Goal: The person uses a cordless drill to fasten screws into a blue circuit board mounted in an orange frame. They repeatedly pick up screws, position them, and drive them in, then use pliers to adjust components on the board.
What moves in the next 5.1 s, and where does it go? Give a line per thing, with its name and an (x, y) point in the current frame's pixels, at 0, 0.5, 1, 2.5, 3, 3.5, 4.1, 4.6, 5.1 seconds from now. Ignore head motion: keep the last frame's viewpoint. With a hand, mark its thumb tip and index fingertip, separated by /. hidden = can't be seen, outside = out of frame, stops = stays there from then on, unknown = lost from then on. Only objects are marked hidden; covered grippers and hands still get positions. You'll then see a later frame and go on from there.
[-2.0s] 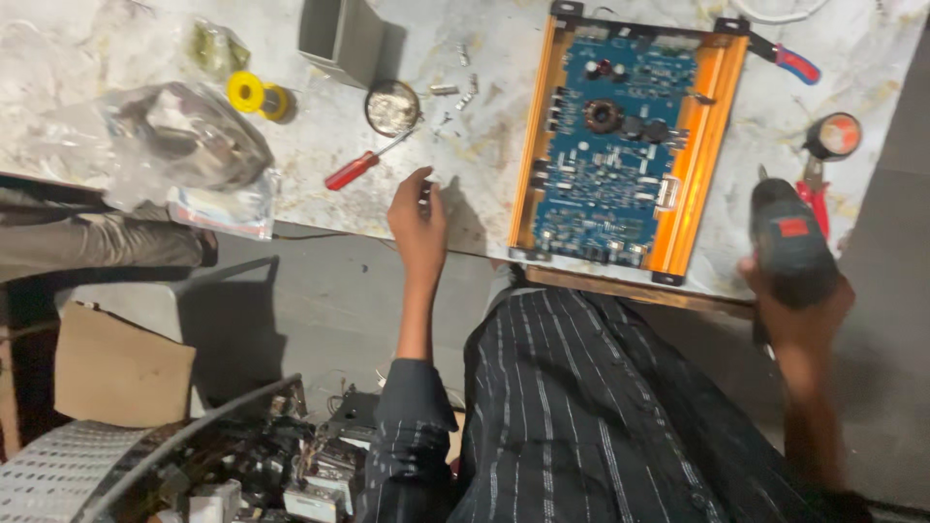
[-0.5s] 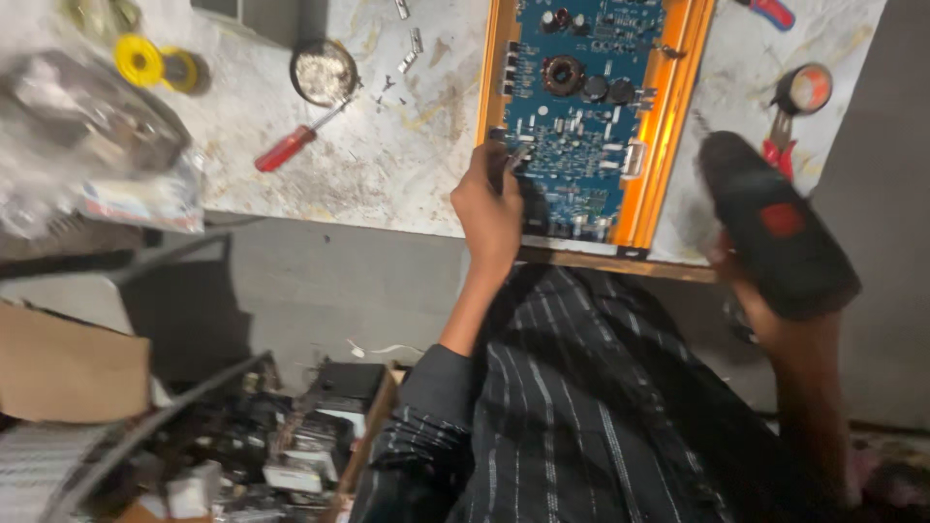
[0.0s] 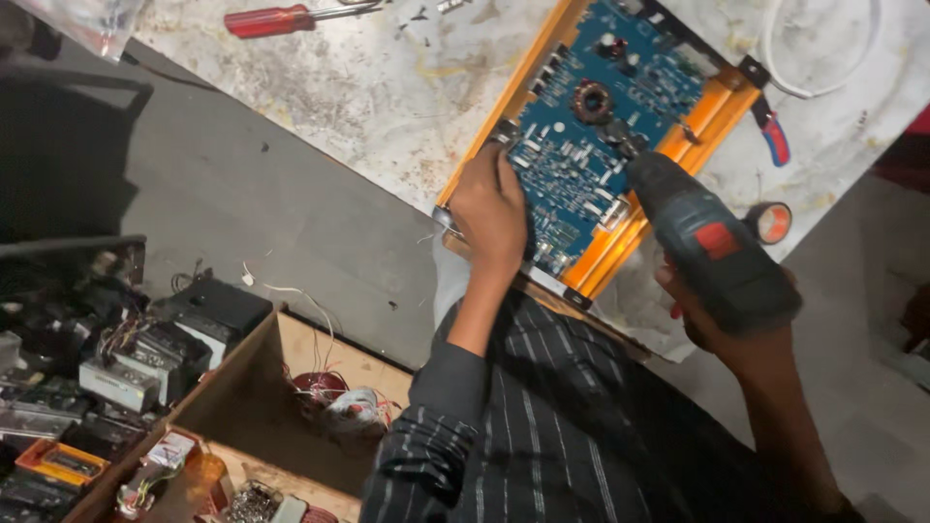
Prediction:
dark cordless drill with red switch: (715, 250) (708, 223) (719, 220) (631, 148) (623, 123) (621, 117) (602, 113) (601, 93) (593, 97)
small silver metal clamp: (507, 145) (511, 136) (505, 132) stops
right hand: (665, 275)/(675, 265) (656, 258)/(665, 243) (661, 257)/(667, 253) (606, 202)/(613, 164) (603, 190)/(597, 141) (597, 186)/(593, 149) (594, 181)/(585, 135) (615, 162)/(596, 129) (614, 161)/(591, 123)

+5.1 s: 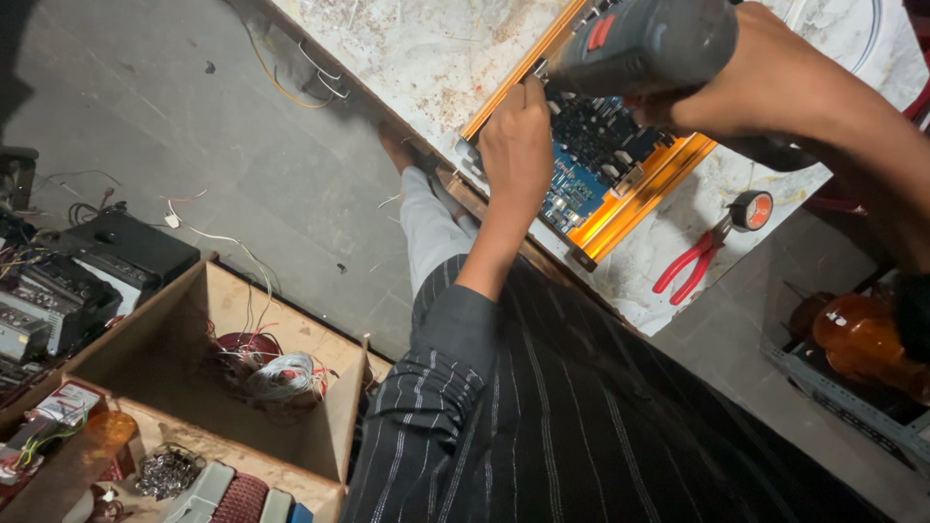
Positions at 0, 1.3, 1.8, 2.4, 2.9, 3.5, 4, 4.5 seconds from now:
dark cordless drill with red switch: (648, 46) (637, 60) (637, 56) (637, 56) (632, 59) (619, 79) (660, 86) (819, 307)
left hand: (533, 104)/(532, 84) (530, 105)/(532, 93) (530, 101)/(532, 86) (530, 104)/(532, 95) (530, 104)/(531, 91) (530, 105)/(528, 75) (530, 98)/(530, 82) (470, 44)/(464, 35)
right hand: (656, 118)/(639, 75) (656, 119)/(648, 67) (661, 116)/(655, 55) (657, 109)/(644, 66) (666, 114)/(656, 59) (686, 118)/(614, 40) (691, 117)/(659, 54) (749, 324)/(775, 310)

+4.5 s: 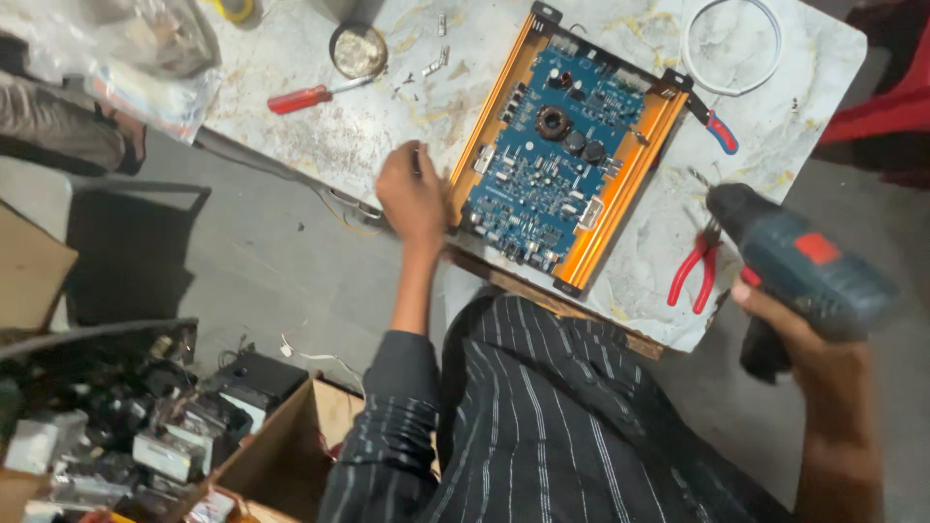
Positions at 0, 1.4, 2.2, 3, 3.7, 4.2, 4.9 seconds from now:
dark cordless drill with red switch: (804, 264) (710, 291) (777, 241) (772, 241) (771, 236) (781, 243) (669, 118)
left hand: (421, 149)/(417, 145) (501, 132)/(507, 139) (507, 125)/(499, 106) (510, 120)/(503, 110) (512, 123)/(503, 112) (512, 120)/(503, 111) (515, 115)/(503, 107)
right hand: (743, 301)/(763, 280) (651, 311)/(671, 270) (716, 274)/(731, 254) (714, 282)/(731, 274) (713, 276)/(735, 266) (728, 280)/(748, 280) (647, 165)/(652, 120)

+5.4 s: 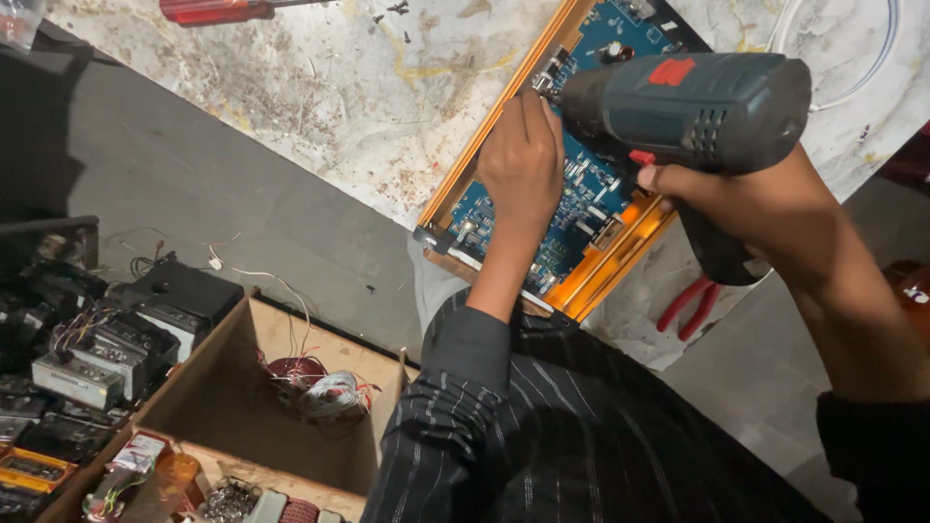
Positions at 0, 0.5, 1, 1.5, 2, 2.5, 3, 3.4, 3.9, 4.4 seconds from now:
dark cordless drill with red switch: (690, 110) (680, 103) (666, 68) (652, 61) (649, 69) (628, 72) (642, 61) (626, 66) (627, 50) (629, 50)
right hand: (650, 179)/(645, 126) (650, 175)/(648, 113) (655, 151)/(645, 87) (655, 141)/(639, 82) (658, 141)/(632, 80) (653, 139)/(641, 80) (658, 129)/(661, 86) (657, 124)/(665, 74) (663, 121)/(675, 69) (669, 118)/(683, 69)

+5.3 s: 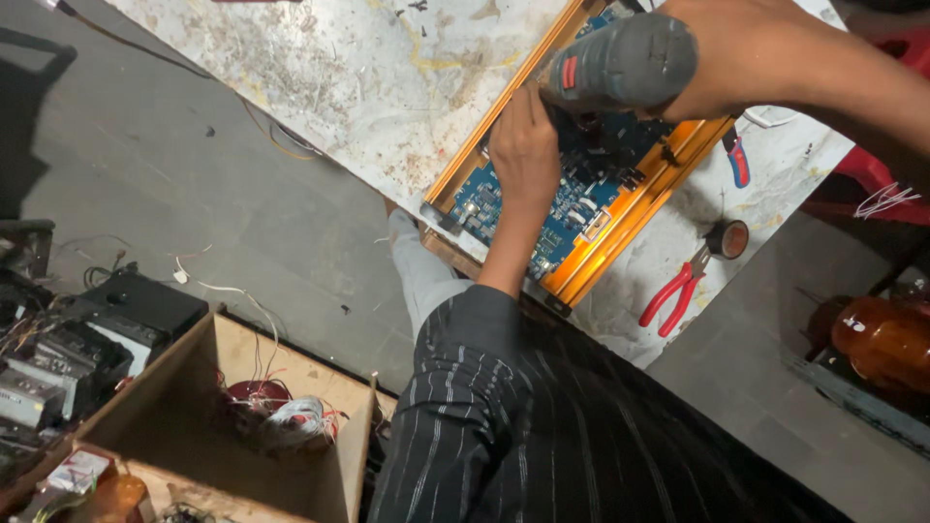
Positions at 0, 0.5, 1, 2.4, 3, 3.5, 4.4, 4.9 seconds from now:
dark cordless drill with red switch: (619, 65) (615, 64) (614, 63) (608, 55) (613, 60) (627, 59) (617, 46) (619, 37)
right hand: (656, 112)/(660, 79) (643, 111)/(649, 74) (627, 118)/(633, 60) (633, 112)/(649, 66) (652, 112)/(668, 77) (635, 138)/(648, 87) (640, 114)/(637, 71) (636, 116)/(630, 72)

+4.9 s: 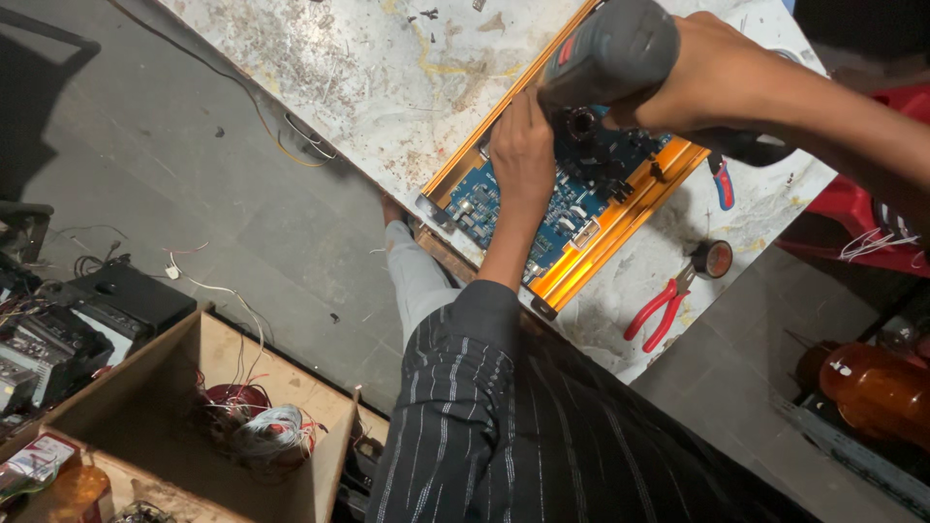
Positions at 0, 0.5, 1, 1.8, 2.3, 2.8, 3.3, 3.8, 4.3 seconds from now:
dark cordless drill with red switch: (610, 55) (608, 65) (593, 74) (596, 78) (598, 76) (598, 80) stops
right hand: (624, 129)/(621, 89) (614, 130)/(606, 85) (589, 140)/(595, 87) (591, 139)/(607, 109) (608, 135)/(612, 105) (606, 132)/(627, 115) (616, 133)/(643, 104) (615, 129)/(650, 113) (617, 131)/(635, 110)

